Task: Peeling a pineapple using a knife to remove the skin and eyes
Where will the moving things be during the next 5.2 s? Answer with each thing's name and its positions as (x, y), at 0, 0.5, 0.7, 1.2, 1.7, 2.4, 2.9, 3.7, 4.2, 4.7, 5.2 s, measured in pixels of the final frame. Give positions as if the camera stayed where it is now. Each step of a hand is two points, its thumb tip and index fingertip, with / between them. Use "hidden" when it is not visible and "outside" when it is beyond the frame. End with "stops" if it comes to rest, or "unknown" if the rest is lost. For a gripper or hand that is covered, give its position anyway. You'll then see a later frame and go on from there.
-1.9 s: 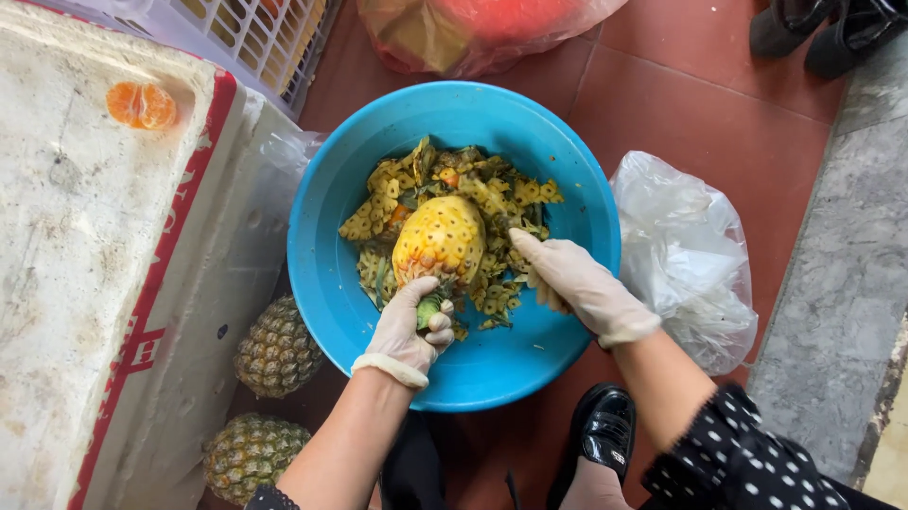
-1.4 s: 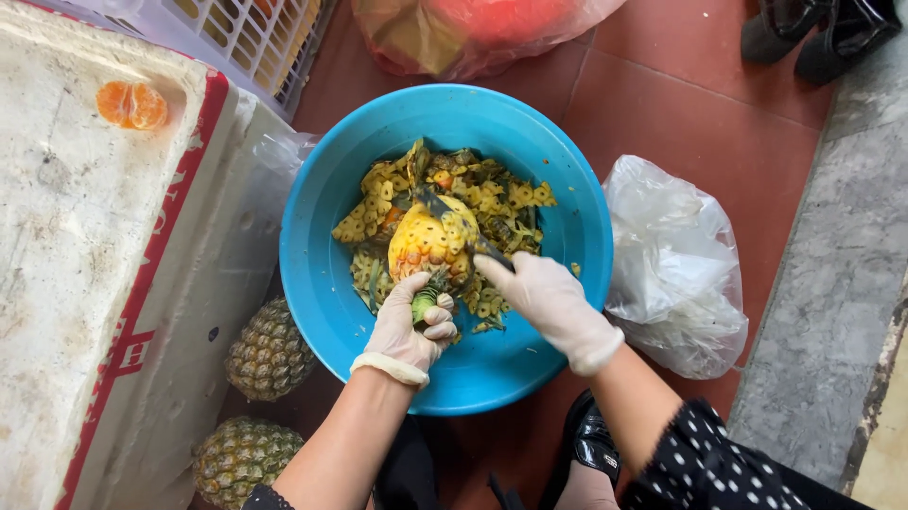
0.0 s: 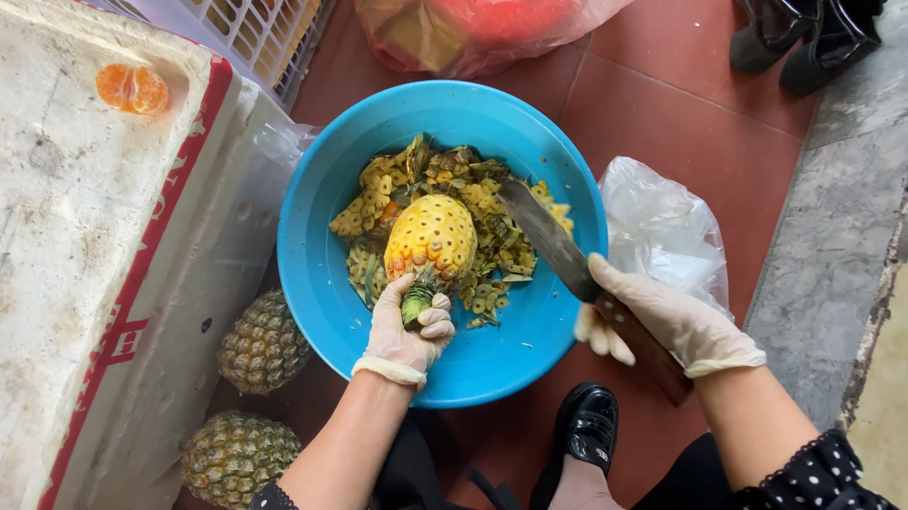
peeled yellow pineapple: (430, 244) (432, 242) (431, 243) (435, 253) (396, 296) (444, 353) (472, 202) (332, 324) (376, 394) (424, 304) (425, 287)
wooden-handled knife: (589, 288) (637, 318) (706, 344) (720, 271) (708, 283) (566, 285) (633, 170) (689, 273) (835, 495) (549, 379) (518, 343)
left hand: (413, 275)/(432, 295) (415, 277)/(435, 293) (416, 276)/(441, 286) (441, 293)/(431, 296) (393, 370)/(370, 346) (440, 482)/(271, 318) (451, 443)/(460, 293) (360, 477)/(380, 424) outside/(420, 455) (441, 390)/(439, 375) (447, 372)/(417, 339)
right hand: (588, 254)/(583, 333) (619, 292)/(625, 347) (677, 319)/(691, 371) (730, 304)/(741, 317) (677, 282)/(658, 318) (573, 316)/(517, 364) (640, 202)/(513, 213) (672, 227)/(602, 275) outside/(705, 458) (544, 431)/(579, 365) (505, 380)/(562, 350)

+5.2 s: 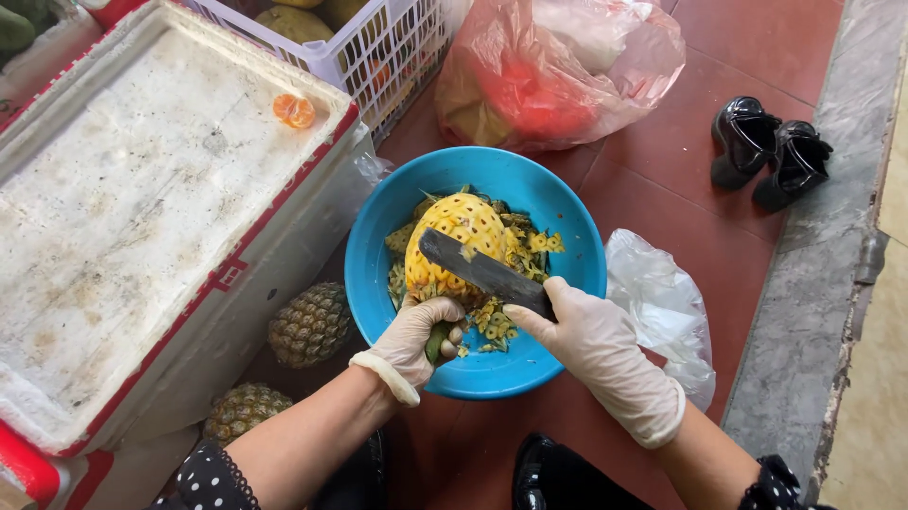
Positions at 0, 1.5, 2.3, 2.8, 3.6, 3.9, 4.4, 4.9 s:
peeled yellow pineapple: (457, 248) (445, 257) (444, 273) (471, 292) (460, 271) (444, 260) (455, 260) (443, 252)
wooden-handled knife: (522, 292) (501, 286) (505, 294) (512, 247) (503, 233) (524, 292) (524, 252) (521, 305)
left hand: (463, 315)/(442, 294) (456, 316)/(432, 292) (452, 332)/(416, 296) (462, 352)/(426, 292) (457, 325)/(414, 275) (446, 313)/(403, 275) (453, 319)/(419, 280) (451, 304)/(413, 278)
right hand: (509, 314)/(555, 308) (488, 300)/(530, 305) (490, 310)/(532, 316) (510, 243)/(520, 288) (501, 239)/(527, 270) (517, 307)/(547, 309) (532, 260)/(539, 302) (505, 324)/(544, 313)

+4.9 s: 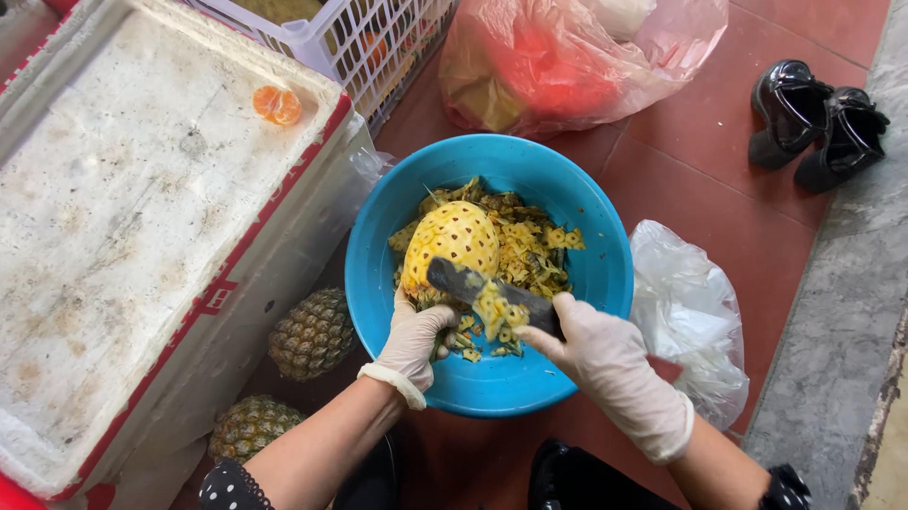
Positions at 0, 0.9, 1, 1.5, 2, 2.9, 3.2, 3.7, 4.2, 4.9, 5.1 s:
peeled yellow pineapple: (450, 255) (482, 277) (482, 274) (465, 265) (479, 279) (456, 259) (466, 265) (460, 260) (449, 250) (470, 267) (457, 262)
wooden-handled knife: (536, 313) (544, 239) (549, 247) (535, 264) (526, 238) (523, 290) (539, 272) (527, 286) (520, 272) (552, 282) (551, 323)
left hand: (460, 316)/(418, 282) (473, 344)/(445, 293) (476, 342)/(448, 297) (463, 331)/(435, 285) (469, 343)/(442, 284) (460, 317)/(449, 313) (468, 322)/(459, 318) (464, 315)/(456, 315) (457, 304)/(447, 305) (465, 320)/(462, 322) (452, 318)/(442, 321)
right hand: (519, 335)/(562, 321) (541, 247)/(562, 268) (550, 258)/(564, 296) (523, 278)/(558, 285) (526, 247)/(548, 288) (506, 305)/(549, 312) (549, 292)/(563, 321) (517, 300)/(551, 307) (508, 286)/(542, 293) (561, 306)/(572, 328) (543, 347)/(579, 343)

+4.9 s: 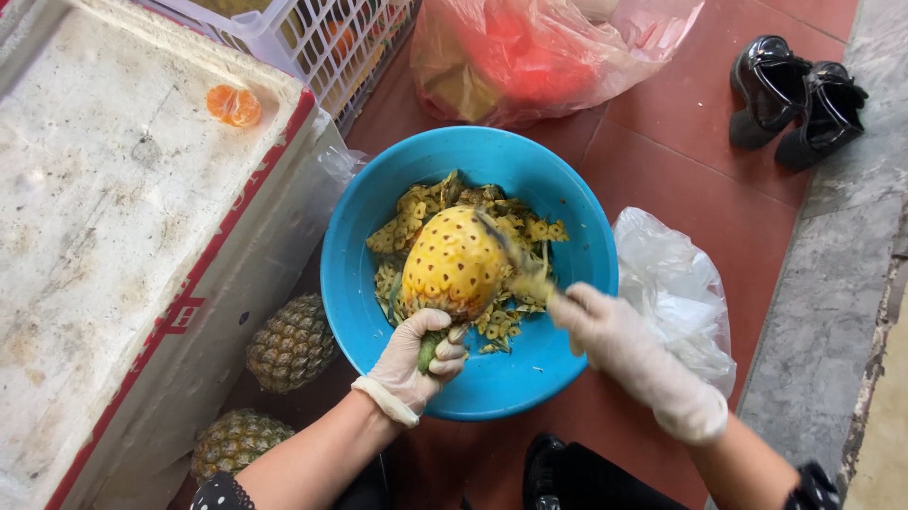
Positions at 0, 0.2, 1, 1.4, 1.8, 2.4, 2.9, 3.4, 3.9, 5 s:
peeled yellow pineapple: (454, 265) (441, 260) (449, 258) (469, 272) (455, 274) (461, 276) (459, 278) (460, 281) (476, 293) (460, 289)
wooden-handled knife: (539, 276) (540, 317) (545, 314) (533, 236) (536, 288) (540, 278) (552, 295) (563, 307) (566, 272) (531, 266)
left hand: (451, 321)/(448, 322) (438, 318)/(428, 321) (445, 316)/(434, 321) (457, 340)/(454, 341) (452, 337)/(443, 341) (456, 344)/(446, 337) (450, 345)/(438, 326) (446, 348)/(445, 335) (450, 366)/(447, 319) (436, 362)/(426, 286)
right hand: (549, 301)/(561, 322) (533, 342)/(569, 336) (536, 336)/(575, 337) (538, 248)/(560, 281) (527, 311)/(569, 313) (530, 301)/(570, 307) (543, 313)/(578, 322) (558, 325)/(587, 337) (574, 284)/(576, 327) (536, 273)/(550, 300)

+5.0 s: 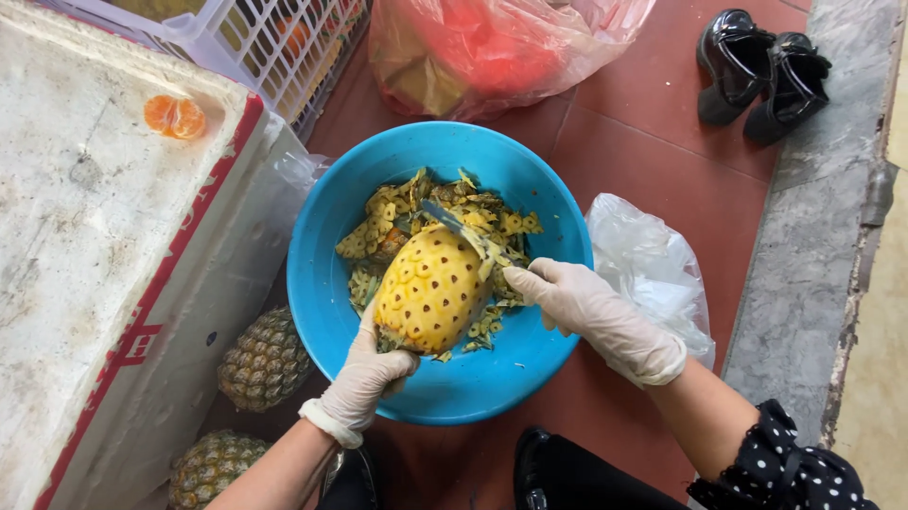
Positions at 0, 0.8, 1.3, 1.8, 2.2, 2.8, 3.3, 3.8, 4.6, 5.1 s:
peeled yellow pineapple: (431, 289) (415, 279) (427, 288) (428, 284) (436, 287) (435, 291) (410, 268) (408, 265) (406, 259) (421, 278)
wooden-handled knife: (502, 261) (490, 258) (496, 246) (512, 291) (524, 288) (557, 275) (508, 330) (463, 279) (495, 278) (518, 275)
left hand: (409, 366)/(397, 287) (409, 349)/(378, 288) (414, 356)/(385, 282) (415, 355)/(374, 278) (416, 363)/(380, 281) (418, 363)/(379, 281) (414, 326)/(354, 267) (418, 322)/(351, 264) (413, 317)/(349, 255) (421, 330)/(371, 271)
right hand: (507, 267)/(524, 294) (492, 262)/(517, 295) (496, 268)/(530, 289) (503, 317)/(546, 315) (531, 301)/(545, 332) (557, 266)/(550, 317) (504, 362)/(535, 331) (453, 299)/(496, 293) (486, 295)/(524, 295) (520, 281)/(536, 322)

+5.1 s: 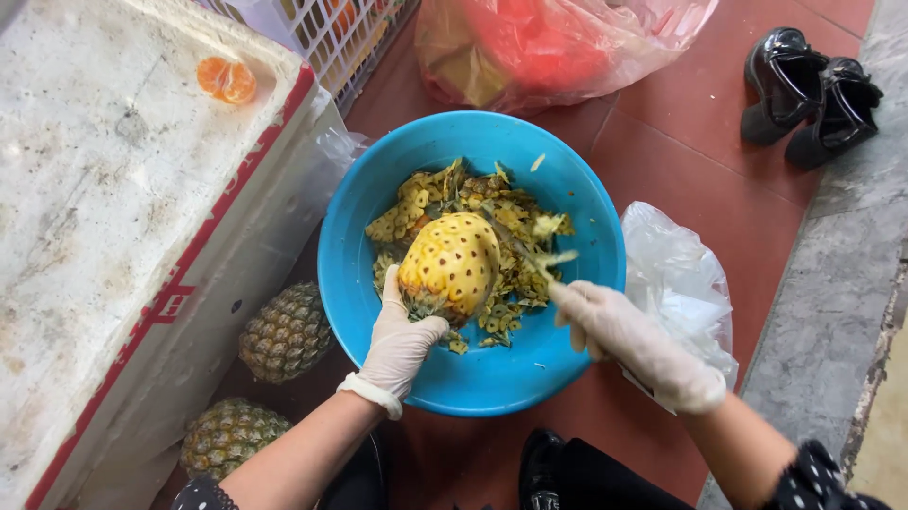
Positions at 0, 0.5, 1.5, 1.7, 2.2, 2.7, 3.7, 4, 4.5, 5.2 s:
peeled yellow pineapple: (448, 269) (465, 280) (450, 268) (456, 278) (456, 276) (447, 272) (485, 296) (515, 307) (492, 287) (397, 260)
wooden-handled knife: (546, 275) (521, 245) (543, 313) (525, 278) (532, 276) (527, 271) (583, 292) (550, 237) (548, 218) (499, 318)
left hand: (445, 321)/(398, 257) (465, 336)/(417, 260) (440, 336)/(394, 257) (446, 343)/(400, 257) (435, 349)/(393, 257) (427, 344)/(384, 255) (453, 367)/(426, 269) (450, 381)/(456, 279) (458, 375)/(478, 356) (414, 314)/(414, 296)
right hand: (549, 281)/(559, 324) (528, 257)/(542, 290) (537, 333)/(571, 332) (515, 296)/(552, 301) (527, 292)/(557, 309) (525, 280)/(540, 311) (595, 267)/(548, 313) (568, 261)/(550, 316) (566, 207)/(549, 262) (496, 349)/(530, 321)

